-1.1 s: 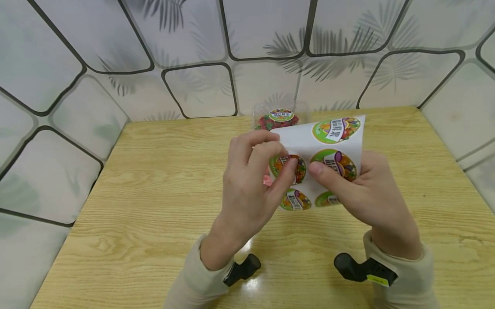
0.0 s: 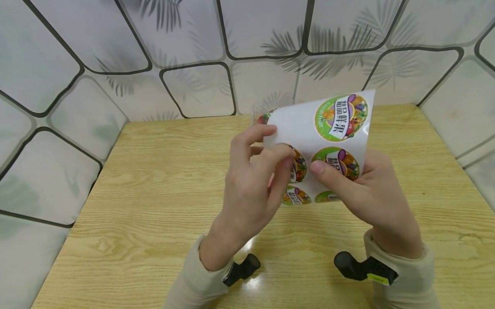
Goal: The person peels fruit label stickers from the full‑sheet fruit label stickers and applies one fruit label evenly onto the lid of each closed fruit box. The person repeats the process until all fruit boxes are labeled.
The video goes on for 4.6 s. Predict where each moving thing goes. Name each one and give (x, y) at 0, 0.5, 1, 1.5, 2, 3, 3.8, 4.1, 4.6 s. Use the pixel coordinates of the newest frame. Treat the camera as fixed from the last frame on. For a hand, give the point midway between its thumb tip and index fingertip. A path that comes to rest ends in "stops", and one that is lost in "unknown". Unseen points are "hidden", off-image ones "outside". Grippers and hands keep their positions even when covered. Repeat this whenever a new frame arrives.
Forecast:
white sheet of fruit stickers: (318, 151) (316, 157) (315, 158) (314, 158) (314, 154) (318, 154) (321, 151) (324, 154) (329, 156)
oval fruit label sticker: (293, 166) (288, 169) (285, 169) (286, 166) (293, 170) (289, 170) (284, 169) stops
left hand: (290, 154) (288, 157) (284, 158) (280, 151) (287, 160) (278, 159) (274, 158) (273, 157) (269, 157)
right hand: (312, 162) (310, 163) (307, 163) (309, 163) (311, 164) (315, 164) (318, 161) (322, 158) (327, 155)

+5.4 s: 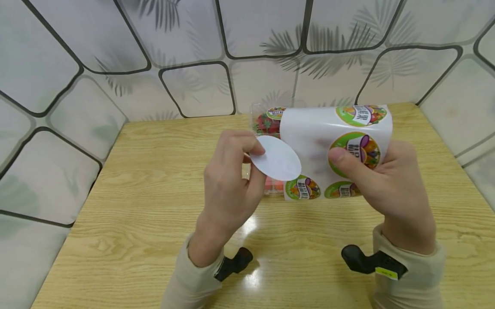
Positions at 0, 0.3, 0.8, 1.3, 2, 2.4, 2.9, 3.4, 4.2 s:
white sheet of fruit stickers: (333, 151) (335, 151) (337, 138) (360, 127) (376, 132) (360, 152) (355, 161) (359, 158) (358, 156)
right hand: (332, 150) (333, 150) (335, 142) (357, 126) (373, 122) (354, 142) (351, 153) (366, 148) (363, 148)

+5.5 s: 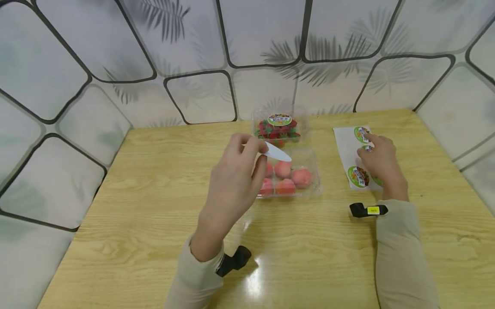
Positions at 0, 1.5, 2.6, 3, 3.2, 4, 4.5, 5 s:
oval fruit label sticker: (275, 152) (286, 153) (287, 153) (284, 159) (283, 160) (285, 164) stops
left hand: (264, 155) (273, 154) (272, 150) (273, 158) (272, 160) (274, 165) stops
right hand: (362, 140) (306, 143) (303, 146) (297, 156) (296, 158) (296, 165) (297, 163) (295, 161)

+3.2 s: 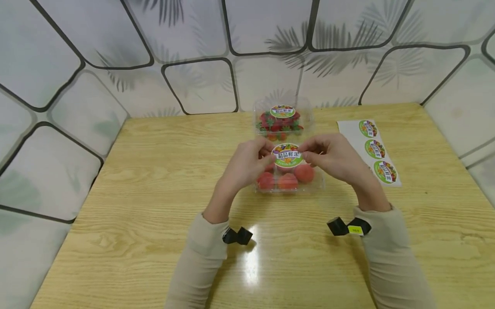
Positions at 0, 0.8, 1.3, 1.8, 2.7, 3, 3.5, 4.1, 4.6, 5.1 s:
left hand: (276, 155) (277, 160) (276, 160) (276, 161) (276, 162) stops

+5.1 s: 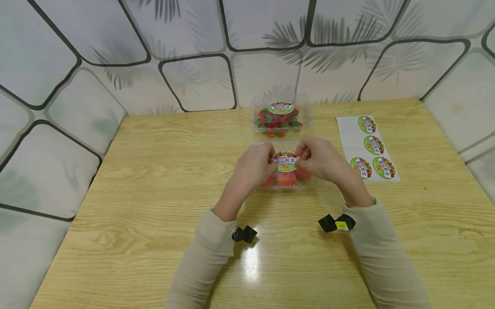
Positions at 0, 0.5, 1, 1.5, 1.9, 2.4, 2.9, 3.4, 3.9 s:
right hand: (297, 160) (296, 161) (296, 161) (295, 162) (295, 162) (296, 162) (295, 162) (288, 164) (287, 153)

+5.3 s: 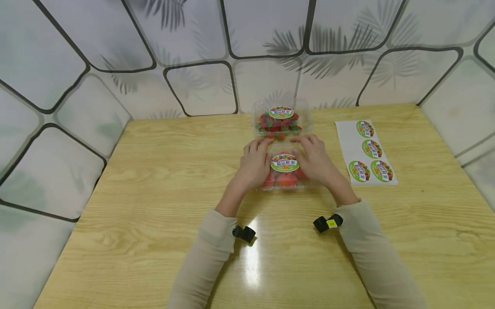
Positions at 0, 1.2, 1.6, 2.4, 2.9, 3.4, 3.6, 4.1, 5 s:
left hand: (272, 147) (269, 147) (267, 146) (268, 145) (271, 150) (268, 145) (273, 148) (278, 155) (277, 162)
right hand: (292, 145) (291, 146) (293, 143) (293, 147) (295, 151) (296, 144) (290, 148) (295, 144) (291, 158)

